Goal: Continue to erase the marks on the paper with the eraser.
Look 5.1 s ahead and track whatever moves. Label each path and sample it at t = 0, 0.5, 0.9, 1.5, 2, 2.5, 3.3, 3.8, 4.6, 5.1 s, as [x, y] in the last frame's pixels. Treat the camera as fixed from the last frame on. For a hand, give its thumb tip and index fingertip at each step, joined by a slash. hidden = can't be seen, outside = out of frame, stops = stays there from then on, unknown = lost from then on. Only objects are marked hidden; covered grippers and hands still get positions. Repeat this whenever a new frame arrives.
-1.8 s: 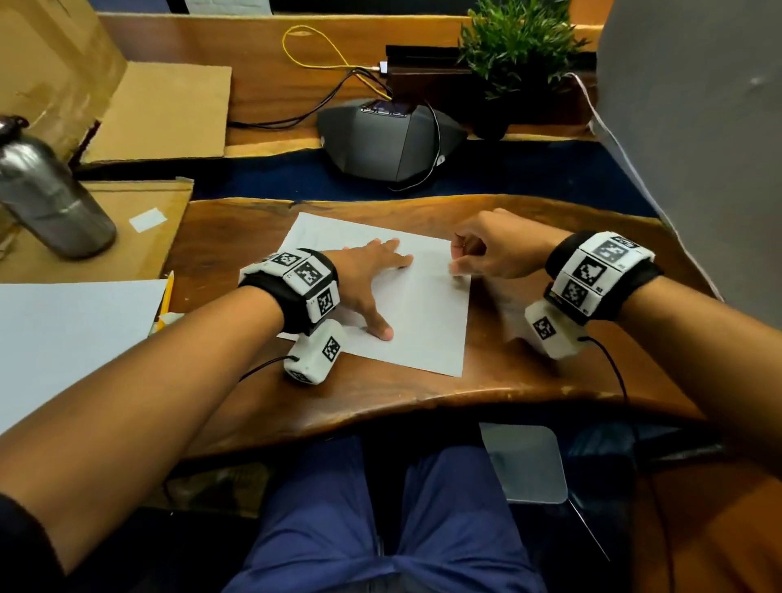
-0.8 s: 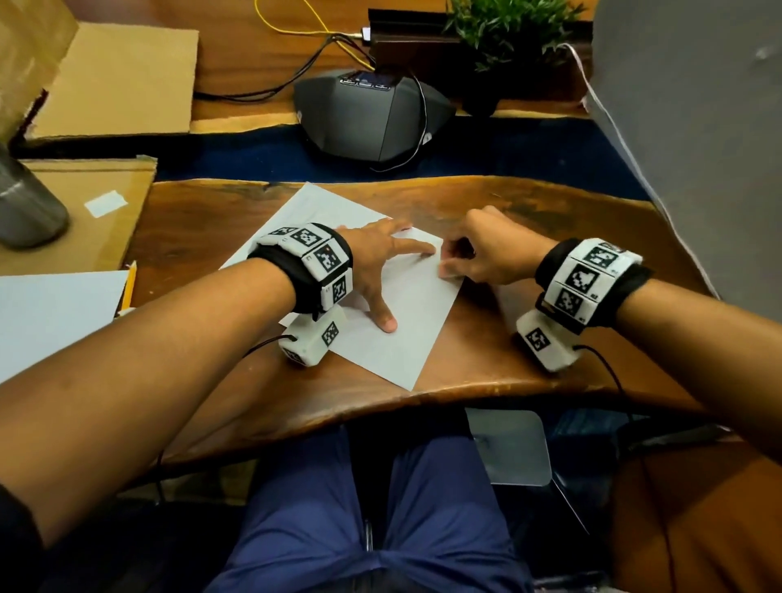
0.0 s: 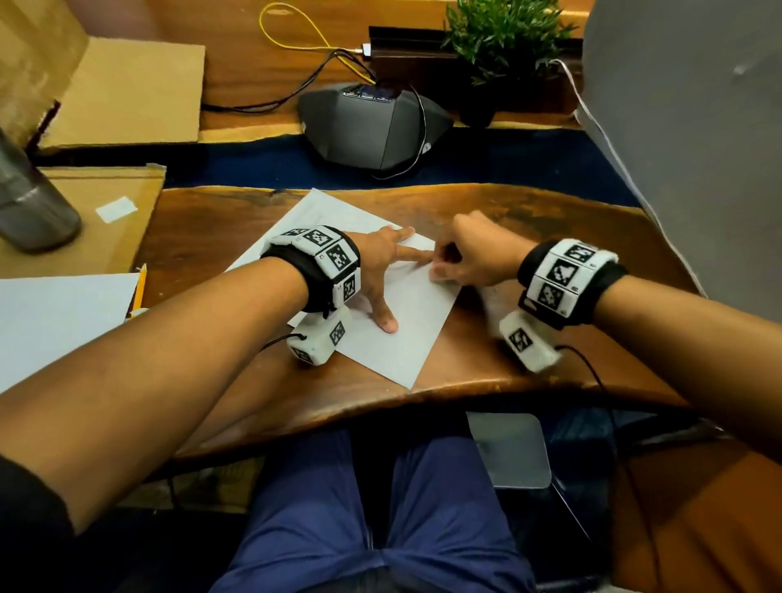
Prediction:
white paper sheet with pencil marks: [359, 286] [357, 287] [358, 286] [357, 286] [358, 286] [357, 272] [384, 265] stops
small white eraser in sleeve: [440, 273] [431, 285] [439, 263] [435, 264] [431, 254] [448, 254] [441, 276] [429, 284] [409, 308] [428, 272]
left hand: [389, 329]/[429, 250] [388, 326]/[421, 243] [389, 328]/[419, 239] [389, 330]/[415, 235] [388, 327]/[419, 240] [351, 321]/[410, 274] [361, 348]/[390, 259] [359, 349]/[400, 246] stops
right hand: [431, 269]/[439, 270] [425, 283]/[433, 279] [431, 263]/[440, 260] [426, 267]/[436, 262] [424, 255]/[435, 255] [440, 258]/[445, 254] [429, 280]/[430, 273] [420, 289]/[423, 287] [405, 314]/[411, 313] [416, 282]/[422, 280]

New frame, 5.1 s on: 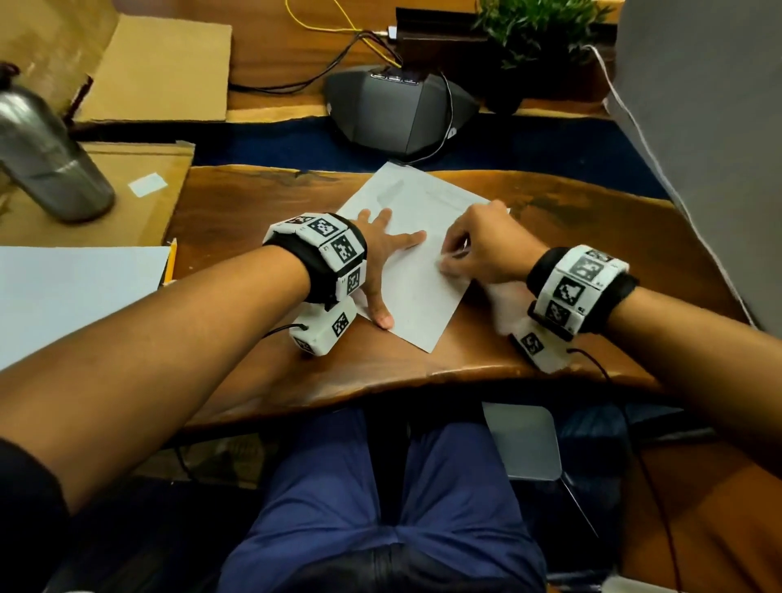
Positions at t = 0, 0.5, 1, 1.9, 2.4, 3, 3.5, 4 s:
white paper sheet with pencil marks: [407, 247] [407, 248] [406, 246] [407, 246] [405, 248] [395, 237] [389, 231] [391, 238]
small white eraser in sleeve: [452, 256] [449, 254] [425, 281] [415, 274] [407, 268] [452, 218] stops
left hand: [384, 329]/[420, 230] [382, 325]/[422, 228] [381, 326]/[421, 230] [381, 327]/[420, 232] [382, 328]/[419, 235] [375, 308]/[401, 213] [478, 356]/[473, 280] [495, 380]/[441, 289]
right hand: [440, 265]/[446, 264] [435, 262]/[441, 261] [418, 290]/[426, 288] [408, 283]/[417, 282] [401, 275]/[409, 274] [443, 223]/[455, 227] stops

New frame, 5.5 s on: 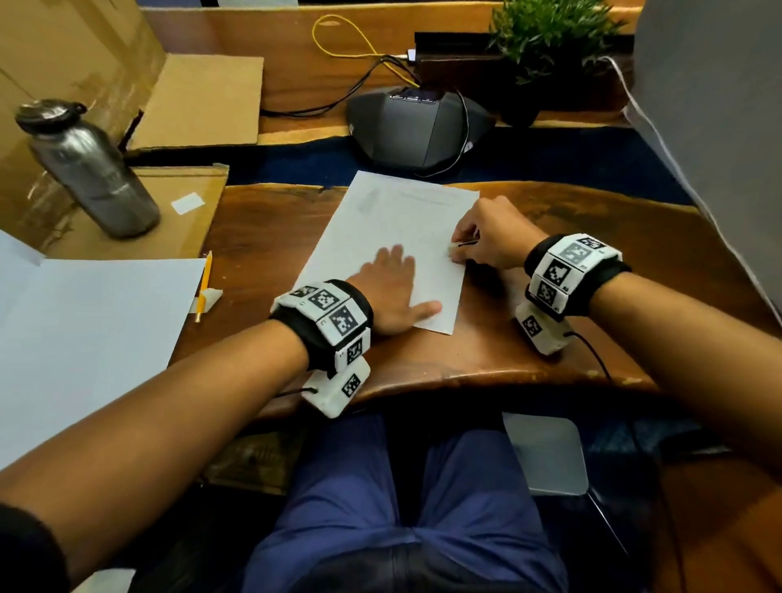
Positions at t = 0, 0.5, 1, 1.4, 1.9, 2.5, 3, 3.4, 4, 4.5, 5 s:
small white eraser in sleeve: [461, 247] [457, 248] [451, 254] [457, 258] [476, 255] [444, 271] [462, 242] [466, 244] [438, 239] [441, 234] [432, 271]
left hand: [438, 306]/[410, 258] [400, 289]/[413, 232] [405, 323]/[434, 243] [407, 316]/[435, 252] [416, 303]/[439, 245] [414, 310]/[444, 234] [412, 310]/[446, 233] [413, 311]/[445, 233] [412, 311]/[438, 224] [409, 311]/[432, 219] [411, 311]/[430, 218]
right hand: [453, 252]/[455, 244] [450, 256]/[454, 242] [444, 259]/[444, 244] [451, 262]/[452, 255] [464, 260]/[470, 256] [440, 270]/[448, 271] [458, 245]/[462, 244] [462, 247]/[466, 245] [429, 244]/[435, 239] [431, 243]/[437, 239] [424, 279]/[427, 274]

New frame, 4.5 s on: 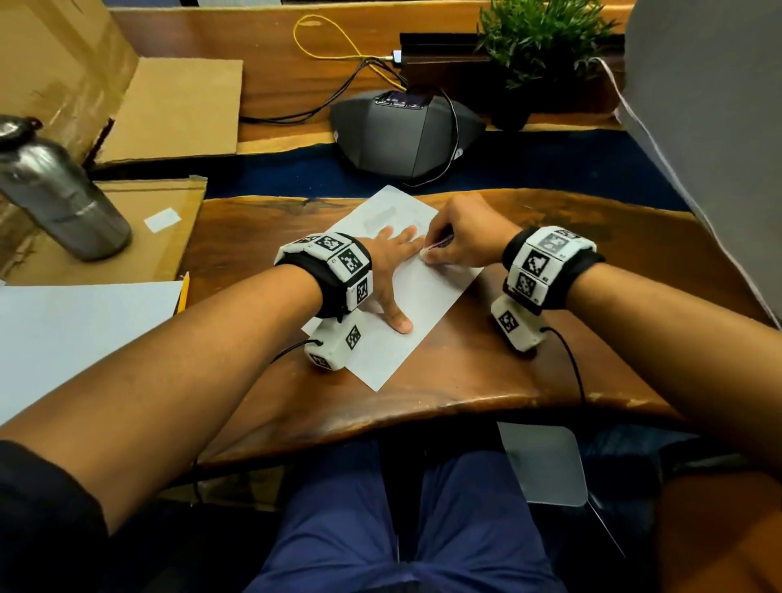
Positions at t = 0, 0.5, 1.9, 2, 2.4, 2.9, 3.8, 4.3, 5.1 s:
white paper sheet with pencil marks: [387, 280] [387, 279] [386, 281] [387, 281] [386, 282] [387, 280] [385, 283] [387, 282] [379, 303]
small white eraser in sleeve: [433, 249] [424, 289] [453, 249] [446, 253] [463, 238] [456, 240] [456, 250] [442, 276] [447, 268]
left hand: [401, 332]/[423, 233] [404, 332]/[420, 231] [401, 334]/[423, 237] [401, 334]/[424, 237] [400, 337]/[430, 238] [403, 337]/[440, 233] [400, 341]/[442, 234] [400, 341]/[442, 234] [431, 321]/[400, 245]
right hand: [423, 258]/[429, 254] [416, 298]/[419, 292] [445, 254]/[456, 255] [438, 261]/[448, 261] [453, 246]/[461, 244] [447, 252]/[451, 246] [447, 258]/[451, 252] [438, 280]/[444, 274] [437, 277]/[440, 268]

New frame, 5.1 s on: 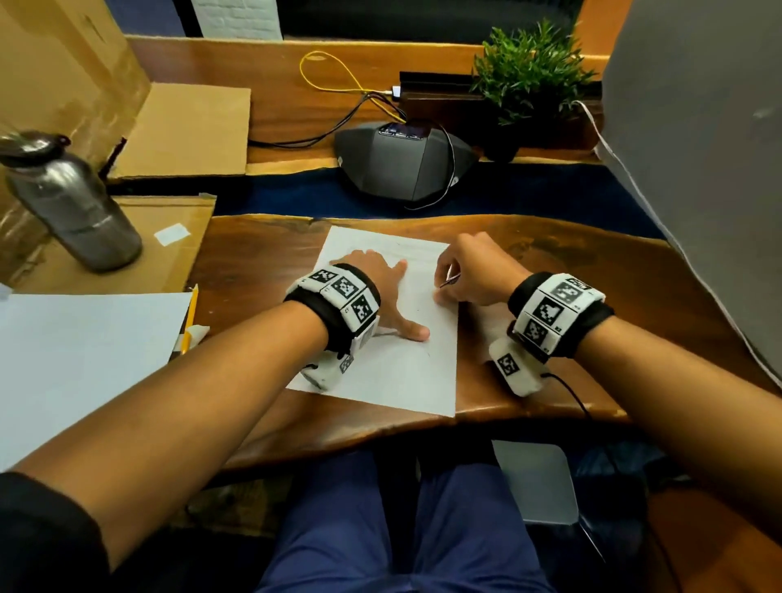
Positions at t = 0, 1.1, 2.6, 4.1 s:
white paper sheet with pencil marks: [381, 317] [452, 325] stops
small white eraser in sleeve: [446, 285] [454, 266] [444, 282] [442, 269]
left hand: [431, 334]/[402, 263] [412, 364]/[429, 266] stops
right hand: [436, 294]/[439, 285] [444, 271]/[448, 269] [439, 290]/[441, 287] [436, 277]/[442, 275]

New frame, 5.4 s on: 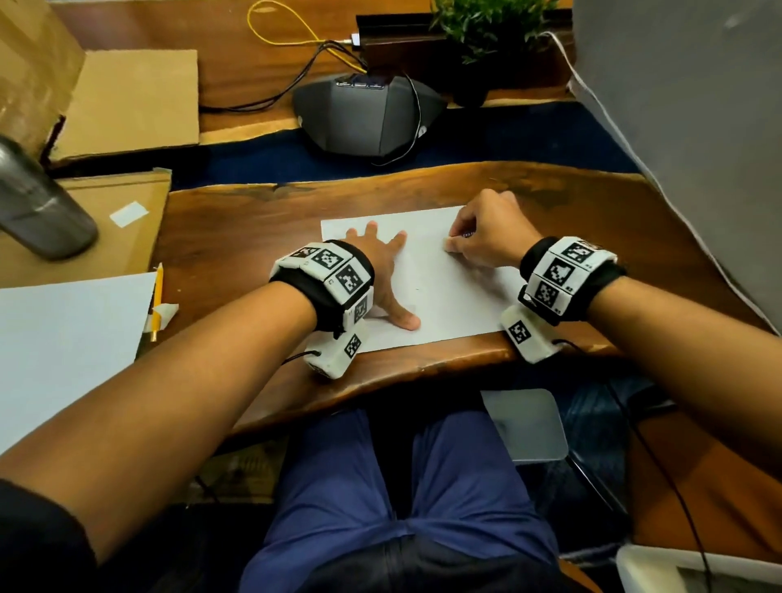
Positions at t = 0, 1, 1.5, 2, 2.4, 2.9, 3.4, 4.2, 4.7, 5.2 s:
small white eraser in sleeve: [455, 241] [425, 286] [443, 252] [439, 249] [420, 267] [440, 243] [446, 235] [439, 236] [417, 254] [412, 251]
left hand: [412, 329]/[403, 230] [412, 331]/[417, 235] [413, 331]/[415, 231] [407, 311]/[415, 228] stops
right hand: [444, 241]/[453, 243] [419, 292]/[426, 290] [434, 259]/[442, 257] [432, 254]/[440, 254] [416, 272]/[422, 271] [430, 251]/[438, 251] [440, 239]/[447, 240] [431, 243]/[440, 240] [414, 259]/[424, 259] [412, 253]/[421, 252]

